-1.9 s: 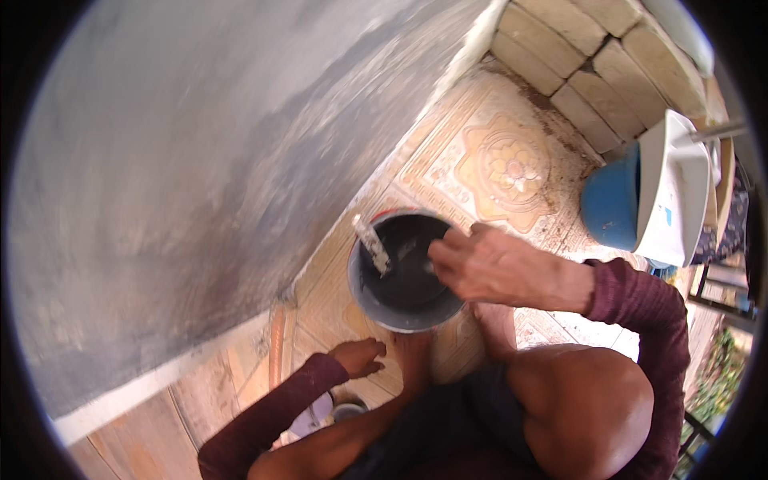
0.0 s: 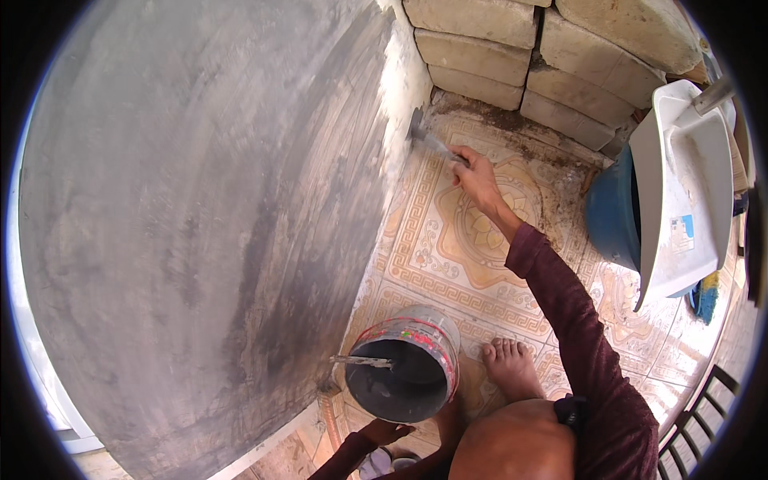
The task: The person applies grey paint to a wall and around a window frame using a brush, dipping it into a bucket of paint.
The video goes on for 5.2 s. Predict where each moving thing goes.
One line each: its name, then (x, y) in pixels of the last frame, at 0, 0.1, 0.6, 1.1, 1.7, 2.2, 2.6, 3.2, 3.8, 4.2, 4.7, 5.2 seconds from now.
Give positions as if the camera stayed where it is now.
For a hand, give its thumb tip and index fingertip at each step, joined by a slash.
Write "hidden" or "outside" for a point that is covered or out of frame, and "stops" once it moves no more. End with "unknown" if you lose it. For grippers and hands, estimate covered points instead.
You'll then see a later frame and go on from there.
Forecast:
paint brush: (437, 144) (449, 129) (431, 159) (416, 205) (403, 243) (408, 221) (415, 195) (445, 115) (442, 115) (439, 122) (440, 128) (461, 115)
right hand: (453, 163)/(447, 148) (460, 149)/(458, 136) (444, 177)/(440, 165) (433, 220)/(425, 206) (422, 258)/(414, 245) (431, 230)/(416, 218) (439, 214)/(426, 195) (459, 133)/(453, 117) (458, 126)/(454, 107) (450, 137)/(446, 122) (454, 142)/(448, 128) (475, 126)/(472, 113)

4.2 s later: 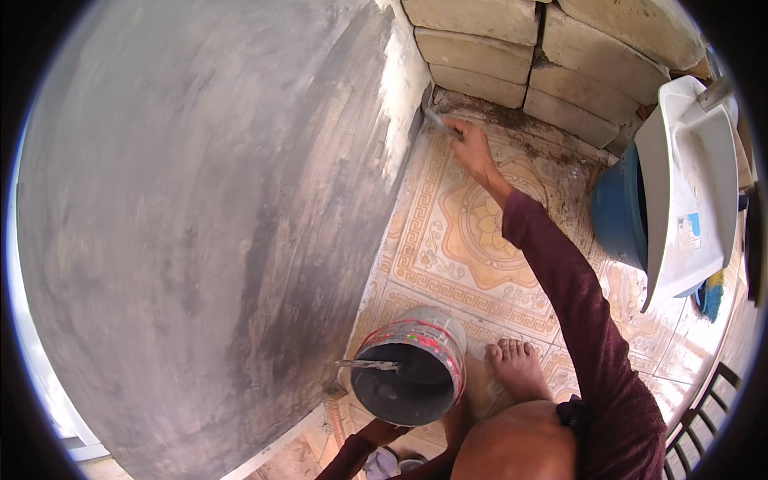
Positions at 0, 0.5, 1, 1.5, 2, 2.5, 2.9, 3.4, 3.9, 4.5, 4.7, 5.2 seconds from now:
paint brush: (439, 121) (440, 127) (462, 113) (436, 111) (439, 118) (456, 101) (421, 177) (409, 214) (413, 207) (406, 177) (405, 214) (397, 236)
right hand: (451, 136)/(446, 120) (455, 141)/(449, 126) (475, 124)/(472, 111) (453, 129)/(446, 111) (456, 133)/(446, 117) (472, 120)/(461, 105) (448, 182)/(435, 172) (438, 214)/(426, 204) (440, 210)/(427, 200) (434, 200)/(418, 183) (435, 210)/(416, 199) (433, 224)/(411, 212)

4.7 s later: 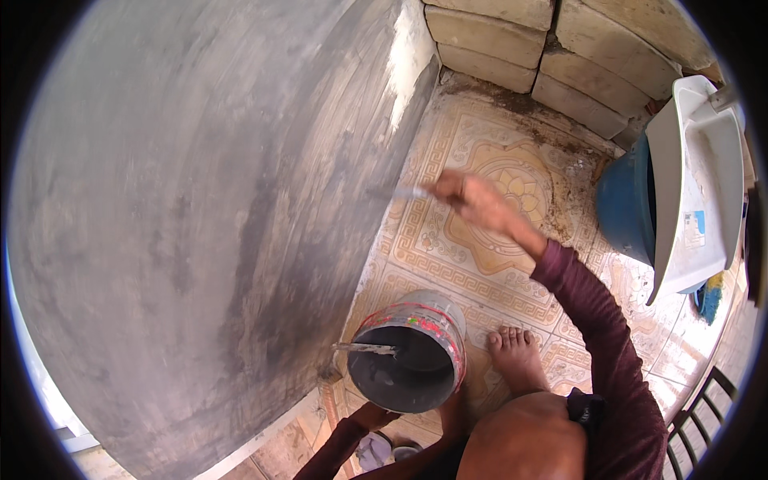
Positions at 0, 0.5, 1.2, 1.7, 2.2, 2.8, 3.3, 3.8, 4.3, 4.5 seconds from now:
paint brush: (412, 192) (402, 214) (418, 145) (401, 218) (405, 187) (395, 247) (405, 209) (449, 114) (463, 100) (415, 207)
right hand: (443, 190)/(423, 177) (440, 204)/(418, 191) (448, 157)/(433, 143) (440, 213)/(418, 200) (437, 201)/(421, 182) (433, 247)/(407, 229) (435, 217)/(425, 206) (466, 134)/(459, 122) (481, 124)/(473, 106) (444, 204)/(428, 191)

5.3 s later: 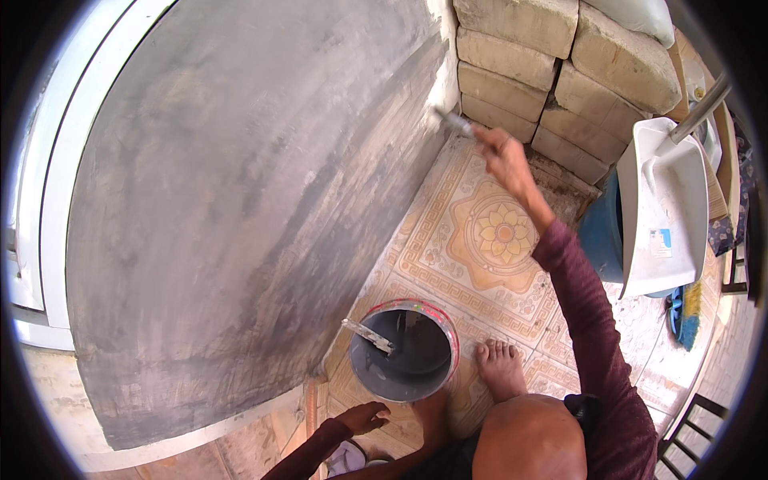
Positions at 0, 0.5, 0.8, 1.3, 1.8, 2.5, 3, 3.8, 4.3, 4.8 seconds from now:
paint brush: (460, 125) (454, 116) (393, 213) (398, 342) (399, 344) (429, 356) (478, 168) (463, 96) (439, 132) (442, 129)
right hand: (475, 155)/(463, 137) (471, 146)/(460, 126) (439, 214)/(416, 195) (425, 370)/(424, 363) (425, 374)/(428, 366) (454, 342)/(450, 336) (526, 174)/(500, 169) (468, 112)/(466, 98) (453, 148)/(447, 133) (452, 142)/(449, 125)

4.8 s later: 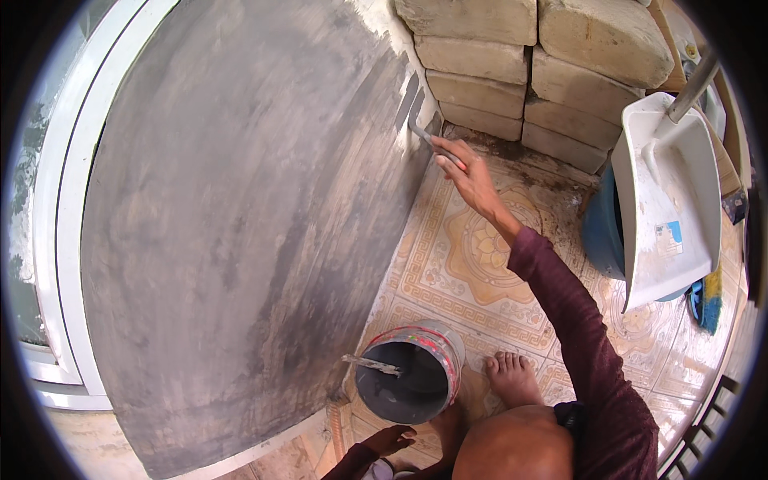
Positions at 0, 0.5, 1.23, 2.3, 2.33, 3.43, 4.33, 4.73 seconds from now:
paint brush: (431, 142) (430, 169) (454, 142) (458, 120) (456, 117) (427, 126) (456, 105) (452, 134)
right hand: (443, 154)/(437, 135) (444, 182)/(437, 167) (464, 149)/(460, 140) (472, 119)/(465, 116) (470, 117)/(463, 114) (462, 127)/(448, 118) (468, 119)/(461, 108) (473, 148)/(462, 137)

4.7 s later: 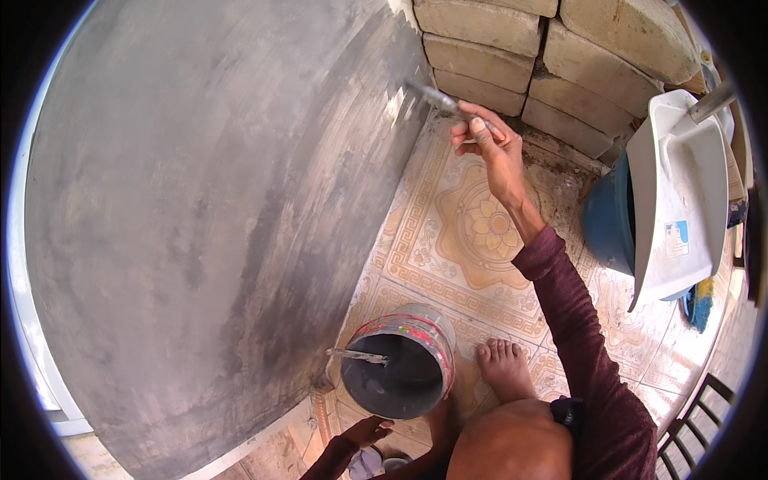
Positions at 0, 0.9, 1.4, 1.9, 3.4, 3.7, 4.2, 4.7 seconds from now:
paint brush: (448, 104) (436, 126) (452, 119) (458, 113) (435, 112) (431, 140) (419, 126) (410, 146)
right hand: (471, 121)/(459, 109) (456, 139)/(449, 120) (454, 137)/(452, 122) (457, 134)/(456, 119) (445, 130)/(441, 110) (450, 149)/(441, 134) (445, 135)/(434, 124) (444, 135)/(432, 126)

